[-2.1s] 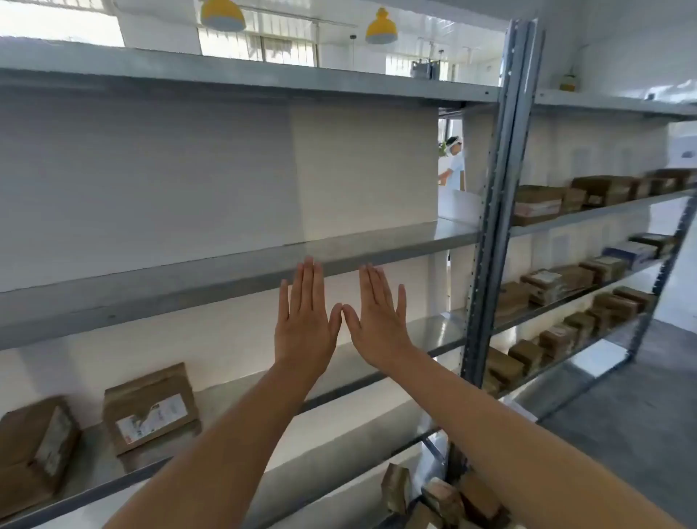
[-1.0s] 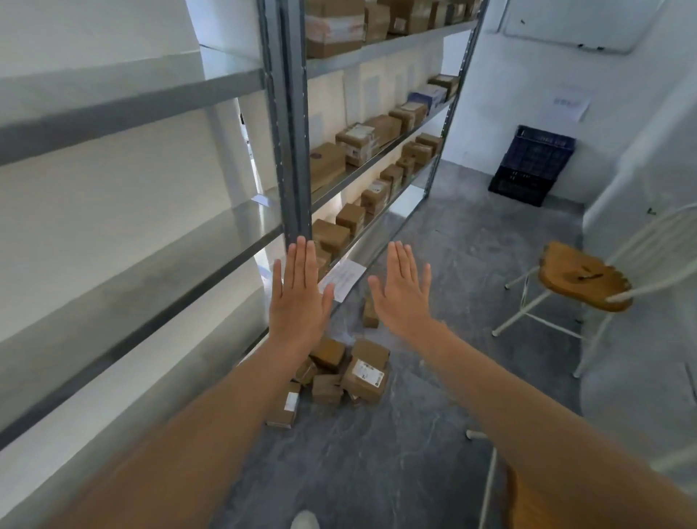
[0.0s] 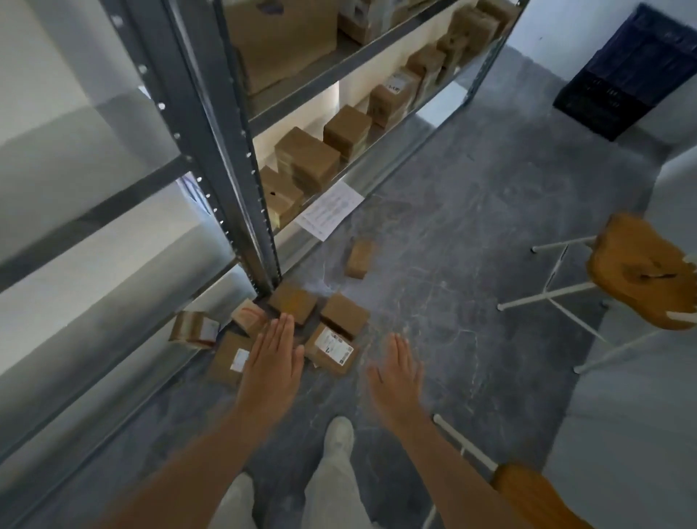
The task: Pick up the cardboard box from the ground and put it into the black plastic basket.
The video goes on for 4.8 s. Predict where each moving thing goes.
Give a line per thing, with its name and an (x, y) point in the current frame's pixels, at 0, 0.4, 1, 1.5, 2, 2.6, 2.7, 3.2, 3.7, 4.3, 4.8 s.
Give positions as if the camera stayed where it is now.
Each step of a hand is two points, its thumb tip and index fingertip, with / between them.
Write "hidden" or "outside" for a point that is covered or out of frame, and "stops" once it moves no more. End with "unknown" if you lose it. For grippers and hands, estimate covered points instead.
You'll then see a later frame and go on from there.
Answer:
cardboard box with white shipping label and orange print: (331, 349) (331, 349) (331, 349) (325, 326) (299, 274) (68, 275) outside hidden hidden hidden hidden
left hand: (299, 341)/(288, 311) (311, 338)/(301, 322) (300, 346)/(304, 342) (304, 331)/(304, 319) (244, 287)/(241, 259) outside outside unknown
right hand: (375, 358)/(395, 331) (381, 344)/(393, 325) (353, 361)/(349, 356) (351, 341)/(351, 321) (340, 300)/(330, 267) (157, 251)/(170, 229) (52, 269)/(86, 260) unknown

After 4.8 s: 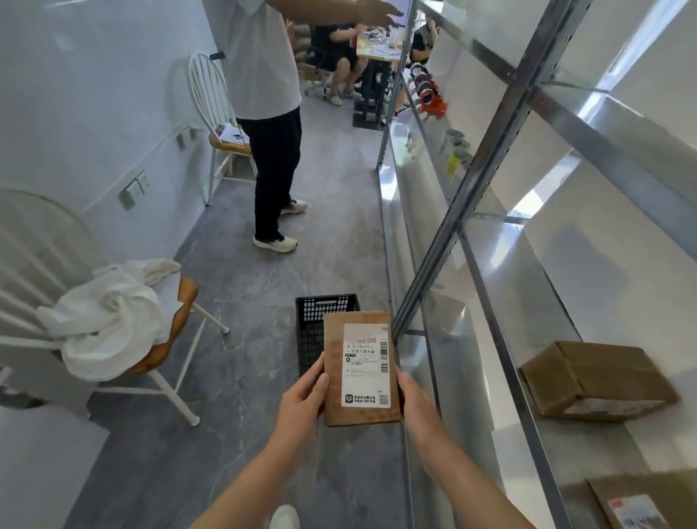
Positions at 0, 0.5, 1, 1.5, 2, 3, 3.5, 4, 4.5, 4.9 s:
cardboard box with white shipping label and orange print: (360, 368) (353, 277) (361, 237) (343, 236) (322, 273) (317, 313) (321, 292) (321, 292) hidden hidden
left hand: (329, 375)/(327, 352) (328, 292)/(328, 276) (338, 259)/(336, 247) (329, 258)/(327, 246) (309, 292)/(311, 282) (316, 331)/(309, 318) (317, 307)/(315, 307) (331, 178)/(326, 167) (380, 106)/(375, 80) (387, 121)/(389, 96)
right hand: (397, 366)/(371, 372) (381, 290)/(364, 291) (381, 246)/(370, 252) (364, 251)/(357, 251) (338, 286)/(337, 286) (322, 329)/(322, 323) (325, 300)/(329, 297) (352, 174)/(359, 164) (400, 112)/(415, 90) (414, 119)/(439, 98)

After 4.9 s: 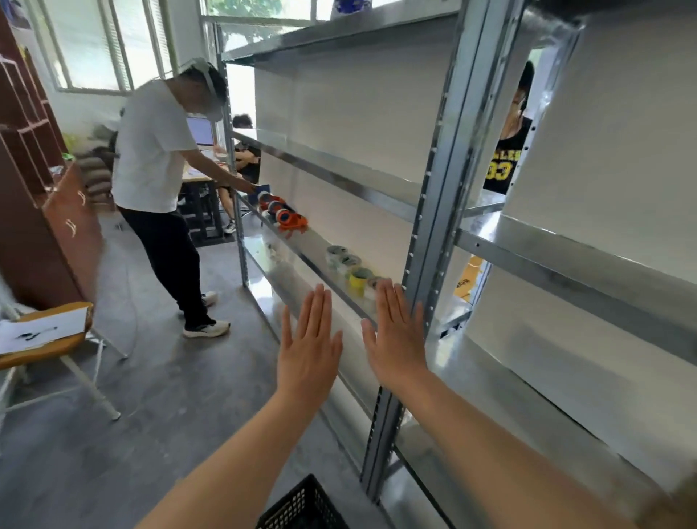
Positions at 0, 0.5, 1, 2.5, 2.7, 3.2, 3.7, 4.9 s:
left hand: (334, 331)/(319, 294) (468, 364)/(450, 310) unknown
right hand: (368, 315)/(386, 279) (514, 371)/(548, 326) unknown

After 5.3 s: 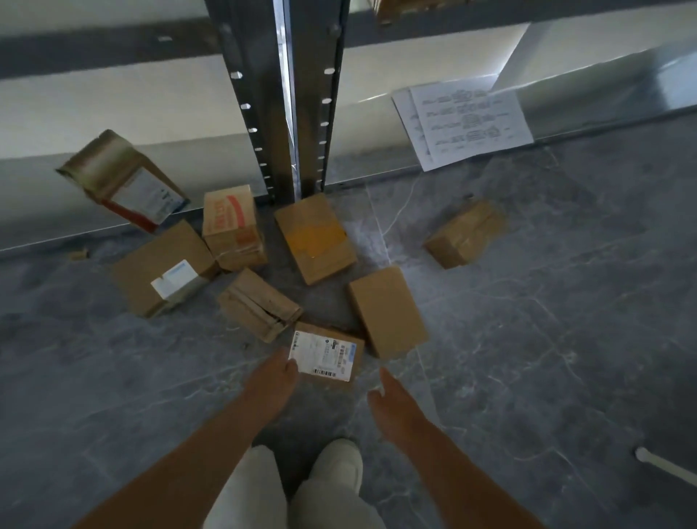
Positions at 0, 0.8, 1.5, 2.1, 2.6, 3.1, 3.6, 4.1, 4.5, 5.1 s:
small cardboard box with blue-marked white label: (326, 353) (340, 377) hidden hidden hidden hidden hidden hidden hidden hidden
left hand: (290, 360)/(293, 353) (281, 369)/(297, 369) unknown
right hand: (369, 382)/(381, 361) (405, 424)/(387, 377) unknown

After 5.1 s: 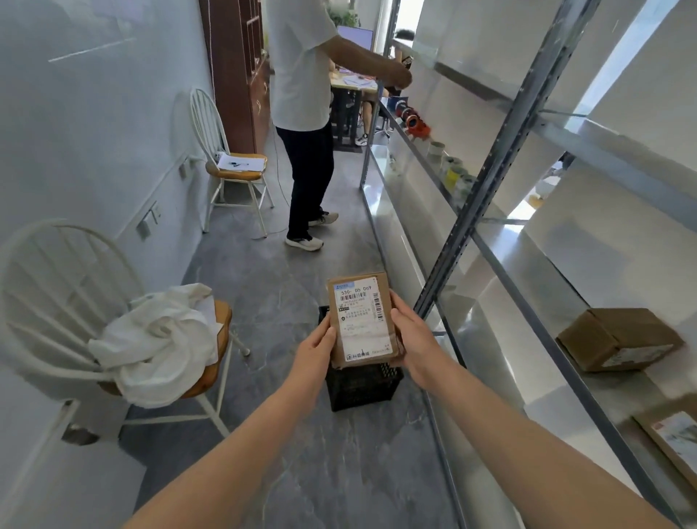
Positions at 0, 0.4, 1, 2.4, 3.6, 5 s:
small cardboard box with blue-marked white label: (363, 320) (340, 294) (368, 238) (375, 206) (360, 319) (358, 329)
left hand: (333, 331)/(334, 314) (313, 304)/(313, 290) (346, 246)/(346, 236) (362, 217)/(363, 215) (353, 338)/(351, 330) (359, 345)/(360, 348)
right hand: (395, 311)/(384, 290) (367, 284)/(357, 270) (393, 226)/(377, 225) (391, 218)/(388, 212) (366, 335)/(365, 327) (362, 347)/(368, 346)

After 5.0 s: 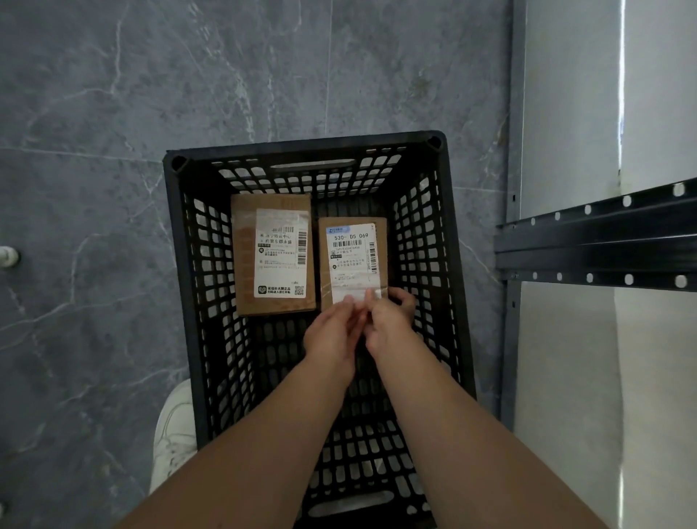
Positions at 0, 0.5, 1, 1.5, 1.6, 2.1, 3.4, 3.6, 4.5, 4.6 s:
small cardboard box with blue-marked white label: (354, 262) (355, 251) (352, 223) (352, 223) (352, 223) hidden hidden hidden hidden hidden
left hand: (353, 302)/(356, 304) (353, 291)/(354, 295) (337, 308)/(342, 301) unknown
right hand: (365, 296)/(383, 288) (361, 299)/(359, 284) (361, 295)/(374, 291) unknown

